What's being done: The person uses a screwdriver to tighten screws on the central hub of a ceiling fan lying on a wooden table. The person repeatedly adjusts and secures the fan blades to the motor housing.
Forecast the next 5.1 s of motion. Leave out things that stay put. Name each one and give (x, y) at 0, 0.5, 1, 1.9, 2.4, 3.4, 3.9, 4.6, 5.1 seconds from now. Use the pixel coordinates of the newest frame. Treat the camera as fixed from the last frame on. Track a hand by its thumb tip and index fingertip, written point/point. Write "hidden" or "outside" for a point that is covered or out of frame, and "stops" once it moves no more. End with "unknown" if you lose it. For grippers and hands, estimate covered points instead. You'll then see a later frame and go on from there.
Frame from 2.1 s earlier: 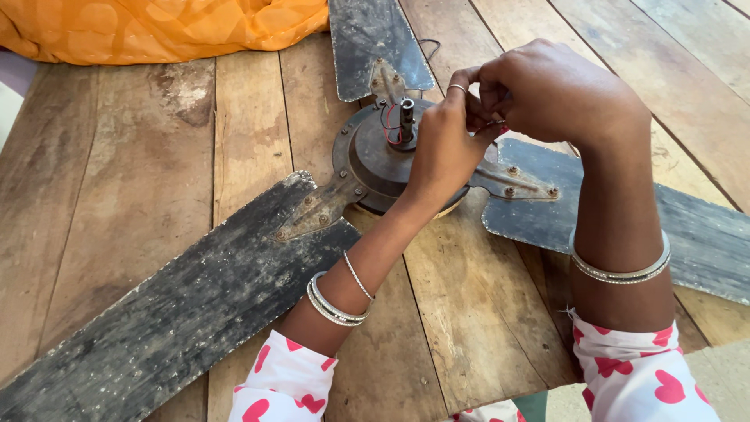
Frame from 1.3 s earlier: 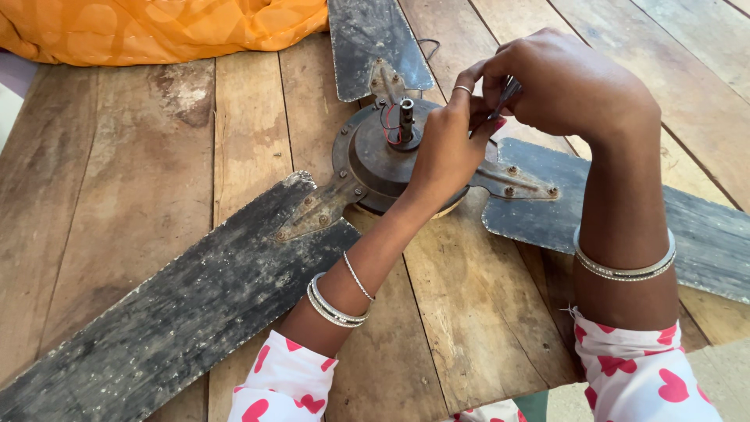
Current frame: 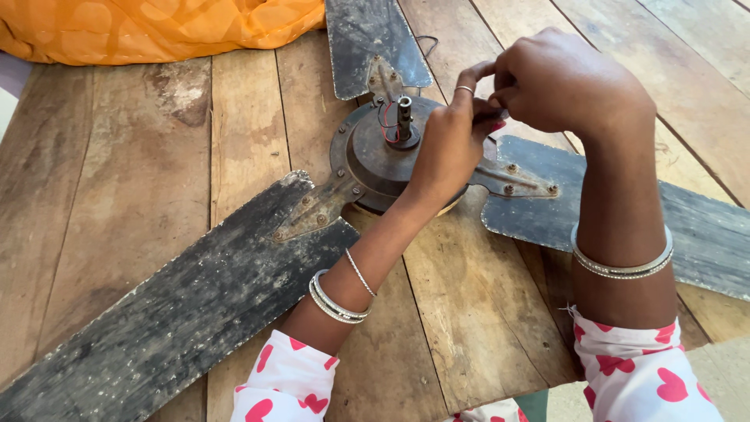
small screwdriver with clear handle and red cap: (502, 105) (498, 105) (500, 103) (496, 106) (497, 105) (496, 95) (494, 94) (506, 85) (507, 90)
left hand: (494, 118)/(494, 66) (501, 116)/(492, 70) (500, 114)/(493, 69) (503, 122)/(475, 81) (502, 120)/(450, 46) (509, 118)/(477, 72) (500, 120)/(458, 40) (512, 121)/(485, 61) (509, 117)/(494, 61)
right hand: (511, 90)/(517, 96) (511, 86)/(506, 88) (512, 82)/(513, 96) (502, 117)/(482, 115) (509, 104)/(491, 104) (506, 96)/(485, 95) (502, 105)/(486, 92) (508, 86)/(514, 89) (509, 84)/(503, 85)

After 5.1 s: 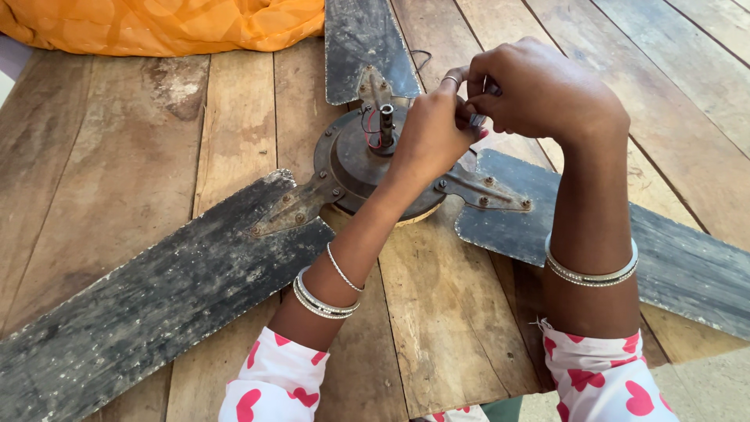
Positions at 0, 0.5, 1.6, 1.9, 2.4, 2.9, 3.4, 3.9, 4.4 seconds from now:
small screwdriver with clear handle and red cap: (483, 103) (481, 104) (482, 101) (482, 100) (483, 99) (483, 97) (474, 83) (428, 54) (399, 39)
left hand: (485, 130)/(474, 75) (482, 124)/(469, 70) (484, 129)/(472, 60) (486, 127)/(475, 70) (492, 128)/(475, 71) (492, 127)/(480, 75) (476, 106)/(461, 55) (416, 76)/(418, 23) (391, 63)/(395, 20)
right hand: (483, 97)/(478, 98) (480, 102)/(472, 99) (482, 100)/(494, 110) (479, 100)/(480, 100) (481, 106)/(469, 97) (478, 98)/(495, 101) (464, 86)/(467, 73) (412, 60)/(423, 31) (390, 39)/(392, 11)

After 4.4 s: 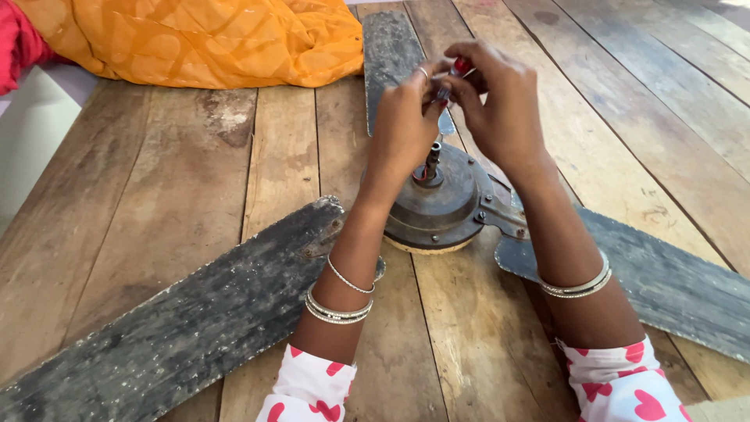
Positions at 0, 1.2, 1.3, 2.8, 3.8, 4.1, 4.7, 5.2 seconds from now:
small screwdriver with clear handle and red cap: (452, 77) (438, 97) (437, 94) (438, 95) (433, 101) (438, 101) (442, 102) (443, 105)
left hand: (441, 97)/(448, 61) (423, 123)/(422, 68) (422, 121)/(422, 66) (426, 117)/(423, 70) stops
right hand: (446, 77)/(451, 54) (440, 94)/(433, 76) (441, 91)/(435, 67) (438, 88)/(439, 78) (432, 99)/(427, 82) (439, 93)/(437, 81) (444, 92)/(443, 83) (445, 92)/(441, 70)

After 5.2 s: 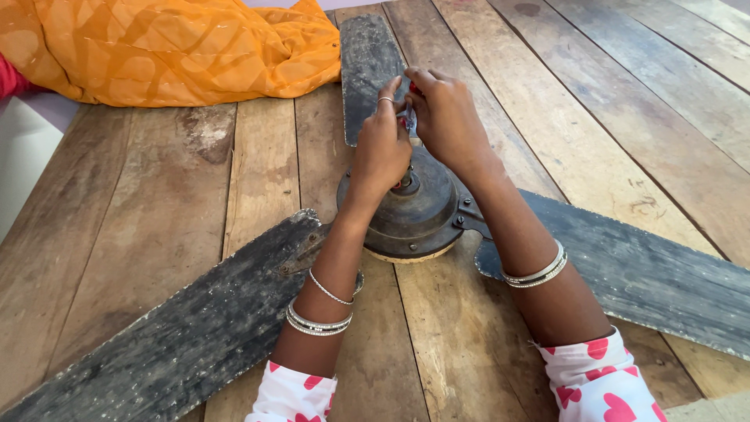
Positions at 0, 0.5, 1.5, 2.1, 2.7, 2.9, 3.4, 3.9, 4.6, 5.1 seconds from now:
small screwdriver with clear handle and red cap: (411, 110) (415, 108) (413, 107) (411, 100) (372, 103) (358, 126) stops
left hand: (401, 123)/(393, 75) (401, 124)/(394, 77) (403, 123)/(398, 79) (401, 121)/(392, 76) (369, 118)/(358, 67) (357, 138)/(344, 89) (354, 142)/(340, 92) stops
right hand: (411, 97)/(406, 75) (423, 89)/(405, 79) (422, 97)/(413, 93) (401, 97)/(419, 95) (358, 99)/(378, 98) (339, 122)/(359, 116) (340, 118)/(356, 118) (347, 120)/(355, 107) (344, 124)/(345, 98) (352, 116)/(352, 101)

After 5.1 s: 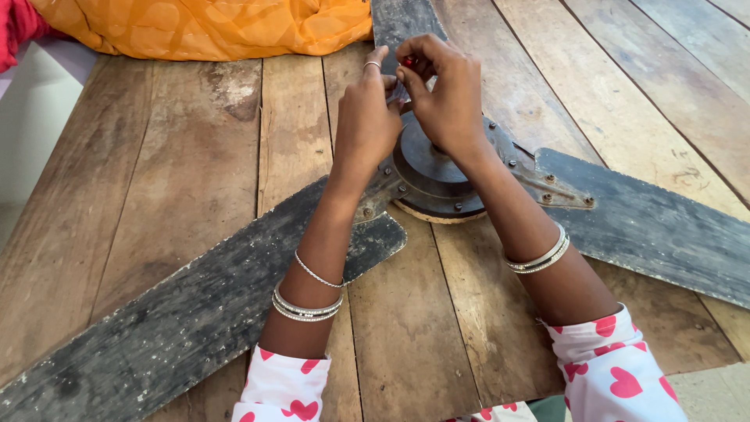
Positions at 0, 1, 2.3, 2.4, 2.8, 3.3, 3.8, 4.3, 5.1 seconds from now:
left hand: (398, 100)/(381, 47) (394, 85)/(371, 28) (396, 86)/(378, 38) (399, 84)/(389, 36) (396, 93)/(392, 45) (404, 98)/(395, 45) (402, 96)/(398, 43) (405, 96)/(396, 47) (417, 113)/(400, 57)
right hand: (400, 70)/(403, 54) (397, 71)/(398, 57) (416, 78)/(393, 67) (405, 69)/(392, 59) (390, 81)/(411, 71) (401, 78)/(421, 66) (400, 81)/(413, 69) (407, 90)/(395, 75) (403, 94)/(405, 85)

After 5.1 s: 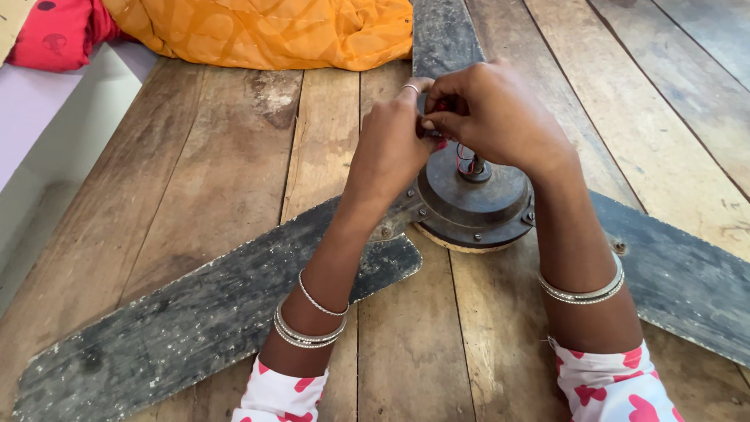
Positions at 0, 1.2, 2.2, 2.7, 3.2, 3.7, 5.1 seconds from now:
left hand: (445, 139)/(433, 83) (452, 147)/(428, 104) (434, 146)/(429, 92) (440, 150)/(415, 78) (441, 150)/(419, 81) (438, 147)/(425, 86) (437, 141)/(430, 80)
right hand: (432, 121)/(435, 112) (432, 123)/(426, 105) (420, 125)/(424, 105) (422, 120)/(415, 106) (429, 125)/(422, 116) (448, 132)/(427, 124) (440, 140)/(425, 129)

